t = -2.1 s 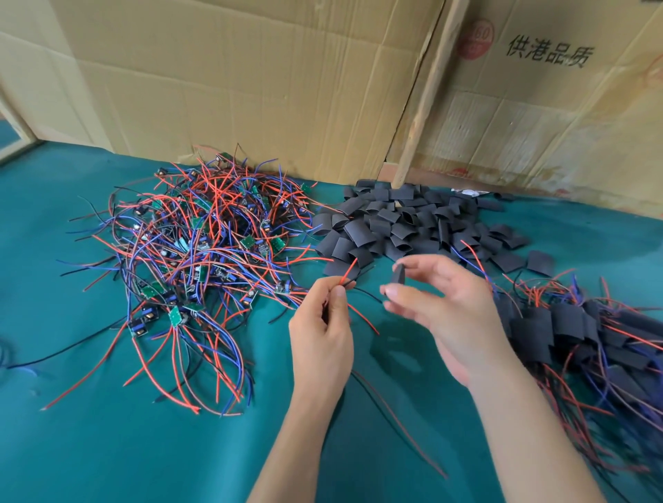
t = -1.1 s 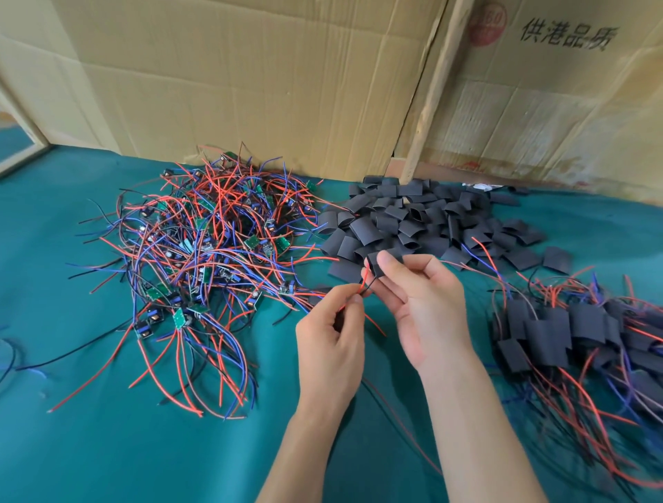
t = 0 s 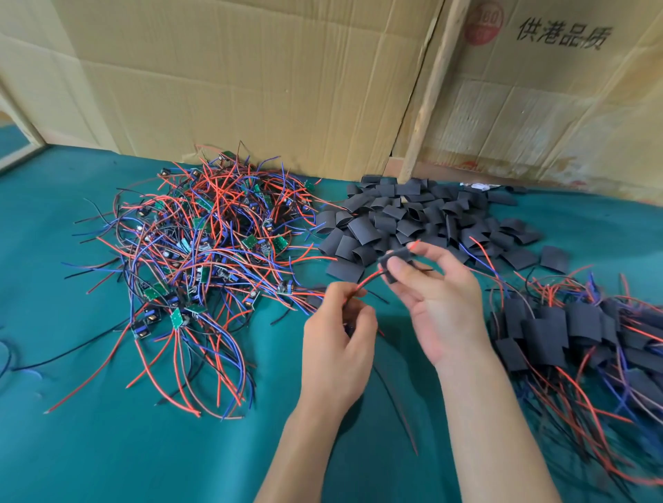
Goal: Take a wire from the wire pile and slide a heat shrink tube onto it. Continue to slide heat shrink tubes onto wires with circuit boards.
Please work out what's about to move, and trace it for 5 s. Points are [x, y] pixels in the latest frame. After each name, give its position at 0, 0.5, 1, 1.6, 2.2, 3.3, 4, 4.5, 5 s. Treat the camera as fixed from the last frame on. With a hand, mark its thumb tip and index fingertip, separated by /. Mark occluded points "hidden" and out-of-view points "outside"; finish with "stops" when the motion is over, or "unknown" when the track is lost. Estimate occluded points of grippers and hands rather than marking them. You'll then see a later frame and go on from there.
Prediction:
small circuit board with coloured wires: [350, 304] [362, 301] [360, 296] [367, 291] [499, 287] hidden hidden hidden hidden
black heat shrink tube: [396, 262] [422, 251] [371, 280] [373, 283] [499, 281] hidden hidden hidden hidden
small circuit board with coloured wires: hidden hidden hidden hidden hidden [315, 291] [322, 308] stops
black heat shrink tube: [345, 271] [345, 271] [345, 271] [345, 271] [345, 271] [345, 271] [345, 271] [341, 289] [336, 294]
left hand: [367, 309]/[368, 299] [365, 303]/[374, 283] [362, 305]/[358, 300] [362, 301]/[361, 298] [364, 303]/[365, 311] [292, 289]/[320, 299] [316, 302]/[330, 297] [319, 293]/[331, 290] [324, 303]/[335, 295]
right hand: [387, 267]/[408, 249] [420, 248]/[439, 243] [360, 288]/[374, 260] [364, 291]/[364, 279] [473, 295]/[475, 278] [306, 259]/[315, 257] [348, 285]/[356, 268] [355, 302]/[356, 300] [336, 311]/[347, 304]

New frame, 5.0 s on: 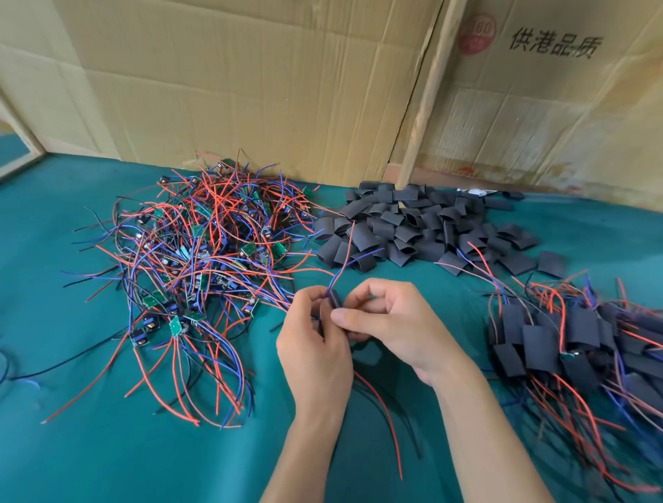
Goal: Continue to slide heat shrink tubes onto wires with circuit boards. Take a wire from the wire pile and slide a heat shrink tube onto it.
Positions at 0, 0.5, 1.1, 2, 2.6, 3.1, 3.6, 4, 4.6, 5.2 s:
small circuit board with coloured wires: [321, 314] [333, 322] [345, 324] [359, 306] [363, 304] [518, 316] hidden hidden hidden hidden
black heat shrink tube: [335, 301] [424, 258] [431, 252] [404, 272] [373, 293] [517, 308] hidden hidden hidden hidden
black heat shrink tube: hidden hidden [315, 301] hidden hidden hidden [312, 304] [338, 288] [347, 297] [320, 301]
left hand: [323, 310]/[333, 302] [335, 303]/[347, 302] [350, 312]/[364, 311] [359, 313]/[356, 304] [356, 313]/[355, 306] [344, 304]/[352, 308] [284, 299]/[286, 311] [300, 299]/[304, 309] [304, 315]/[292, 291] [283, 306]/[269, 295]
right hand: [335, 318]/[346, 311] [421, 255]/[435, 261] [430, 248]/[441, 254] [393, 274]/[400, 264] [364, 294]/[364, 290] [496, 316]/[506, 315] [292, 315]/[299, 301] [325, 291]/[328, 294] [351, 285]/[335, 289] [292, 302]/[298, 307]

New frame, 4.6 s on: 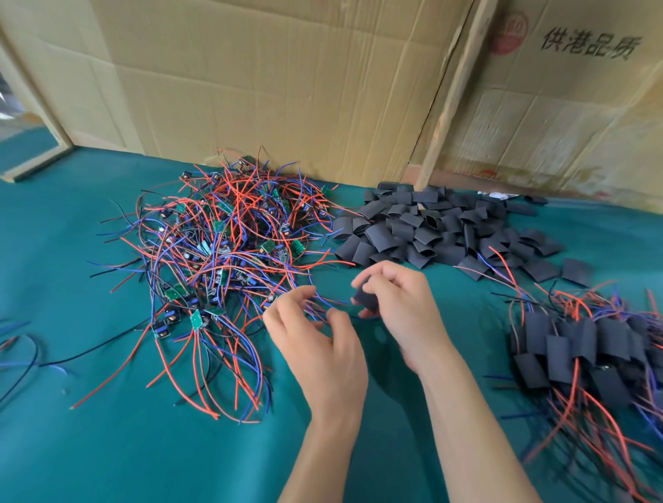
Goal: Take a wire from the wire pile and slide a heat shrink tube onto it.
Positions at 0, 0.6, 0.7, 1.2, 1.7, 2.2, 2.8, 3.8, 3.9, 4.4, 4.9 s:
small circuit board with coloured wires: hidden [253, 276] [264, 281] [309, 297] [362, 329] [365, 335] [363, 335] [364, 339] [364, 338] [367, 340] [384, 338]
black heat shrink tube: [368, 298] [340, 301] [350, 304] [419, 329] [404, 305] [408, 277] [419, 259] [412, 260] [411, 261] [394, 278] [424, 264]
left hand: [323, 314]/[312, 289] [303, 305]/[290, 293] [301, 301]/[298, 295] [310, 290]/[326, 295] [380, 299]/[382, 326] [362, 298]/[386, 321] [363, 297]/[384, 294] [369, 305]/[387, 310] [370, 304]/[388, 310] [377, 307]/[391, 317] [387, 324]/[400, 314]
right hand: [370, 286]/[355, 290] [311, 300]/[317, 305] [324, 291]/[335, 298] [406, 361]/[401, 352] [398, 308]/[376, 288] [404, 272]/[382, 256] [420, 251]/[411, 240] [416, 248]/[421, 244] [415, 250]/[420, 245] [390, 265]/[398, 253] [415, 259]/[429, 245]

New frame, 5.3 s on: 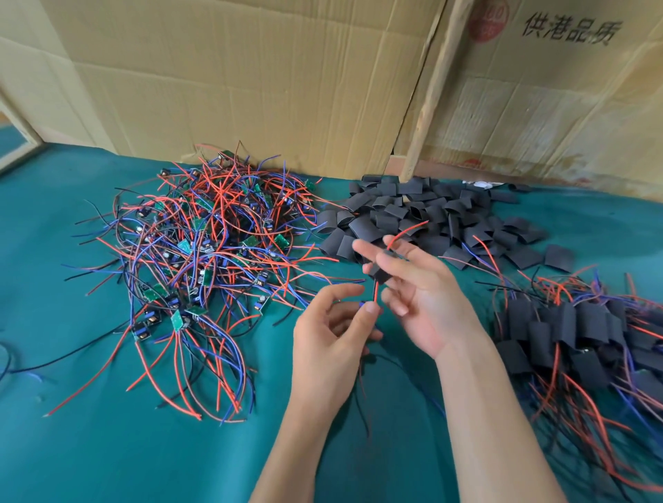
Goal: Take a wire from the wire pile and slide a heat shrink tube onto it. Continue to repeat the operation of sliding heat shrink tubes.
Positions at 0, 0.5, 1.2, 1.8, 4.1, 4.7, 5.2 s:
small circuit board with coloured wires: [368, 319] [367, 297] [371, 296] [367, 295] hidden hidden hidden
black heat shrink tube: [384, 269] [377, 280] [384, 273] [369, 290] hidden hidden hidden
small circuit board with coloured wires: hidden hidden hidden hidden [293, 241] [342, 316] [331, 318]
left hand: [375, 304]/[366, 295] [363, 312]/[365, 294] [364, 307]/[367, 300] [367, 294]/[348, 300] [357, 312]/[365, 312] [338, 289]/[360, 295] [334, 313]/[346, 285]
right hand: [379, 257]/[386, 241] [365, 273]/[372, 258] [382, 277]/[363, 266] [361, 298]/[349, 297] [304, 243]/[292, 234] [354, 323]/[342, 311] [350, 238]/[362, 224]

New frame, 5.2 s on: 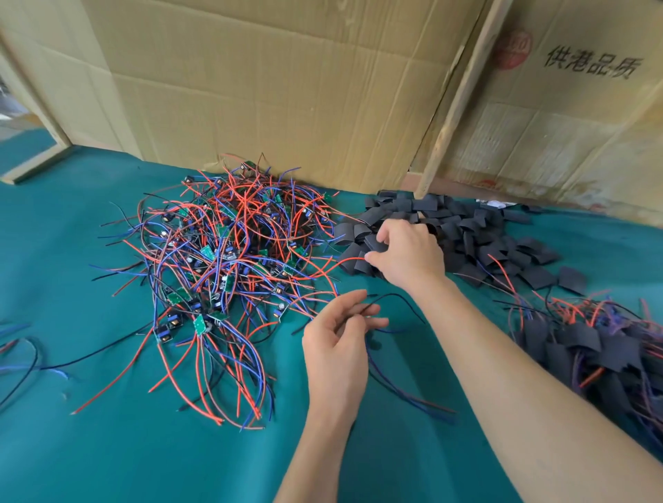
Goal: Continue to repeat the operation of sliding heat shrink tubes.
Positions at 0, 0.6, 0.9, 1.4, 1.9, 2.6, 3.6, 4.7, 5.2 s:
small circuit board with coloured wires: [350, 330] [351, 331] [350, 332] [363, 333] [362, 334] [363, 335] [370, 342] [402, 323] [427, 296]
black heat shrink tube: [375, 243] [376, 244] [457, 253] [449, 268] [450, 287] [445, 281] [405, 301] [423, 298] [448, 283]
left hand: [353, 325]/[367, 298] [365, 307]/[374, 298] [358, 298]/[371, 309] [377, 308]/[389, 319] [378, 309]/[394, 315] [377, 312]/[396, 313] [391, 322]/[393, 323] [406, 337]/[406, 320] [420, 311]/[421, 295]
right hand: [367, 251]/[380, 238] [375, 251]/[384, 233] [449, 257]/[466, 235] [445, 274]/[461, 272] [445, 285]/[462, 282] [452, 280]/[442, 278] [396, 312]/[401, 287] [414, 306]/[417, 287] [438, 288]/[444, 277]

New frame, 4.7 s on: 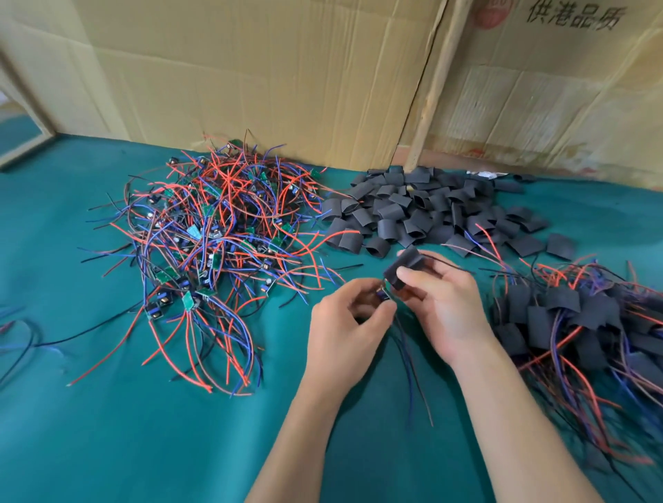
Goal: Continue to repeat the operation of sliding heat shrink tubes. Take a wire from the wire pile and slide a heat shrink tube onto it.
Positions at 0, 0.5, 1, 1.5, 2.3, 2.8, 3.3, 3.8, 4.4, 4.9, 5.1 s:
small circuit board with coloured wires: [384, 292] [410, 266] [415, 267] [556, 277] hidden hidden hidden hidden hidden hidden hidden
black heat shrink tube: [404, 268] [428, 249] [420, 258] [556, 265] hidden hidden hidden hidden hidden hidden hidden
small circuit board with coloured wires: hidden hidden hidden hidden [215, 236] [292, 239] [376, 242] [399, 278] [398, 281] [392, 280] [399, 281]
black heat shrink tube: hidden hidden hidden hidden hidden hidden hidden hidden [420, 226] [415, 268] [414, 265]
left hand: [389, 306]/[388, 289] [403, 281]/[404, 265] [406, 279]/[401, 268] [421, 285]/[429, 286] unknown
right hand: [397, 276]/[400, 258] [420, 257]/[426, 246] [416, 266]/[412, 255] [544, 268]/[552, 270] [280, 243]/[287, 246] unknown

